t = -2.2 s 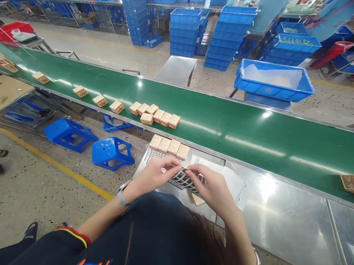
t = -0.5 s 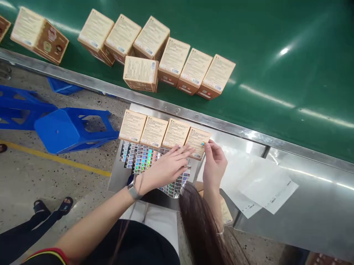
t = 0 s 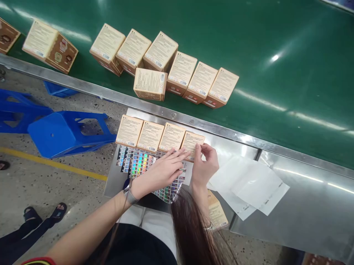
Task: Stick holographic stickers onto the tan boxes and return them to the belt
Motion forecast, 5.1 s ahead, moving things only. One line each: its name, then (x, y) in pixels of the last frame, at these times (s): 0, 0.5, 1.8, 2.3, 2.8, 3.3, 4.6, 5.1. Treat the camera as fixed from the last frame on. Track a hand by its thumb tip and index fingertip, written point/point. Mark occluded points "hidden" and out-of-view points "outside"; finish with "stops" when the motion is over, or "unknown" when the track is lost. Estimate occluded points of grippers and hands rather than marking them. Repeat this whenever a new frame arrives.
holographic sticker sheet: (170, 185) (189, 182) (210, 151) (215, 146) (252, 158) (255, 173) (269, 160) (307, 160)
left hand: (182, 170)/(181, 175) (189, 161)/(189, 165) (241, 128)/(238, 131) (252, 130)/(248, 134) (255, 126)/(240, 134) (261, 154)/(237, 167) (293, 141)/(286, 142) (321, 129)/(305, 139)
right hand: (199, 145)/(202, 146) (199, 159)/(195, 156) (276, 98)/(266, 103) (280, 99)/(278, 107) (313, 114)/(298, 118) (267, 162)/(260, 159) (309, 109)/(302, 114) (328, 128)/(311, 127)

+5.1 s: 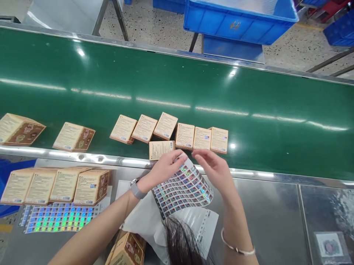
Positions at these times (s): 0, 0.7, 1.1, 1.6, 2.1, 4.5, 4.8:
holographic sticker sheet: (181, 188) (183, 191) (193, 191) (189, 194) (198, 196) (244, 200) (200, 243)
tan box: (123, 129) (123, 129) (123, 129) (123, 129) (123, 129) (211, 159) (170, 195)
tan box: (144, 128) (144, 128) (144, 128) (144, 128) (144, 128) (234, 159) (190, 195)
tan box: (165, 126) (165, 126) (165, 126) (165, 126) (165, 126) (254, 154) (211, 187)
left hand: (187, 156)/(184, 165) (194, 167)/(194, 172) (201, 160)/(199, 166) (210, 169)/(205, 171) (217, 174)/(215, 178) (227, 187)/(221, 187) (182, 223)/(179, 223)
right hand: (196, 154)/(195, 152) (200, 171)/(197, 174) (213, 168)/(209, 168) (223, 134)/(223, 138) (236, 135)/(239, 133) (237, 160)/(258, 149) (200, 190)/(218, 174)

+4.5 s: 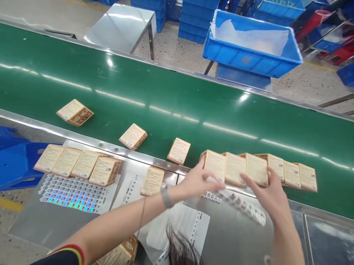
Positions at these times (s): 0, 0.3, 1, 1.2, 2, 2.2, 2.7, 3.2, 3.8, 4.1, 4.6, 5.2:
holographic sticker sheet: (241, 204) (195, 237) (164, 207) (166, 206) (169, 192) (171, 192) (173, 194) (169, 197) (163, 195) (166, 192) (165, 194) (163, 195)
tan box: (214, 166) (171, 193) (169, 177) stops
tan box: (236, 169) (191, 196) (190, 187) stops
tan box: (257, 170) (209, 196) (208, 190) stops
left hand: (226, 191)/(221, 190) (181, 215)/(178, 218) (157, 197)/(156, 197) (164, 195)/(164, 199) (168, 177)/(163, 183) (170, 178)/(163, 184) (172, 179)/(165, 185) (168, 182)/(166, 186) (172, 178)/(169, 185) (168, 176)/(165, 183) (168, 178)/(165, 186) (165, 179)/(165, 183)
right hand: (240, 172)/(261, 167) (200, 195)/(220, 185) (168, 202)/(167, 202) (173, 198)/(171, 197) (236, 168)/(233, 170) (234, 163)/(230, 164) (236, 163)/(235, 167) (209, 169)/(206, 164) (180, 185)/(173, 182) (212, 169)/(209, 171) (225, 161)/(226, 164) (183, 179)/(180, 177)

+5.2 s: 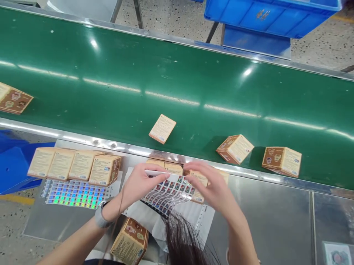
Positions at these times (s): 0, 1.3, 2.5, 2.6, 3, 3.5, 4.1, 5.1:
holographic sticker sheet: (169, 193) (159, 186) (159, 182) (160, 184) (160, 192) (181, 206) (177, 215) (167, 214)
left hand: (169, 175)/(170, 179) (159, 166)/(160, 170) (156, 165)/(155, 171) (156, 167)/(155, 173) (157, 174)/(157, 178) (187, 194)/(185, 197) (181, 195)/(177, 202) (171, 193)/(169, 199)
right hand: (190, 174)/(186, 171) (176, 171)/(168, 166) (221, 136)/(226, 138) (225, 136)/(236, 137) (178, 183)/(177, 179) (197, 202)/(191, 202) (231, 183)/(225, 182) (222, 172)/(221, 170)

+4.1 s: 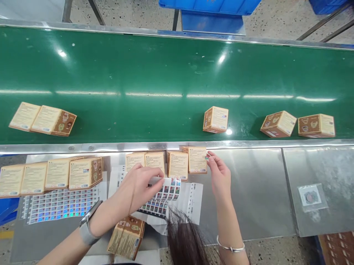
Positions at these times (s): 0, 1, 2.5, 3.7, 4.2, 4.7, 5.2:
holographic sticker sheet: (160, 197) (151, 199) (87, 180) (95, 175) (85, 177) (100, 173) (120, 174)
tan box: (197, 160) (194, 155) (148, 119) stops
left hand: (162, 178)/(160, 186) (152, 178)/(153, 185) (103, 157)/(102, 164) (110, 145)/(113, 151) (110, 148)/(106, 159) (126, 142)/(124, 150) (142, 145)/(139, 152)
right hand: (210, 157)/(206, 159) (201, 150)/(202, 150) (121, 120)/(129, 122) (115, 142)/(119, 140) (115, 149)/(116, 151) (149, 124)/(153, 128) (155, 116)/(160, 121)

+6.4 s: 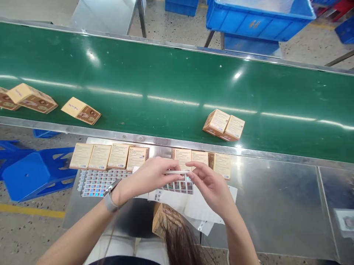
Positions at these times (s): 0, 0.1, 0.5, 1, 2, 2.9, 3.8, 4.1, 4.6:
holographic sticker sheet: (177, 183) (180, 185) (186, 195) (188, 201) (178, 193) (181, 196) (180, 202) (179, 201) (171, 186)
tan box: (200, 158) (200, 158) (200, 158) (200, 158) (200, 158) (200, 158) (200, 158) (200, 158) (206, 152)
left hand: (182, 176)/(175, 181) (183, 179)/(176, 186) (192, 183)/(191, 190) (202, 190)/(198, 194) (206, 189)/(203, 192) (193, 183)/(193, 188) (191, 191)/(189, 197) (189, 191)/(188, 196) (179, 175)/(180, 177)
right hand: (189, 173)/(185, 167) (191, 180)/(188, 179) (204, 187)/(199, 187) (236, 165)/(232, 169) (224, 167)/(235, 169) (202, 188)/(194, 184) (206, 161)/(206, 164) (216, 157)/(215, 157) (208, 162)/(211, 138)

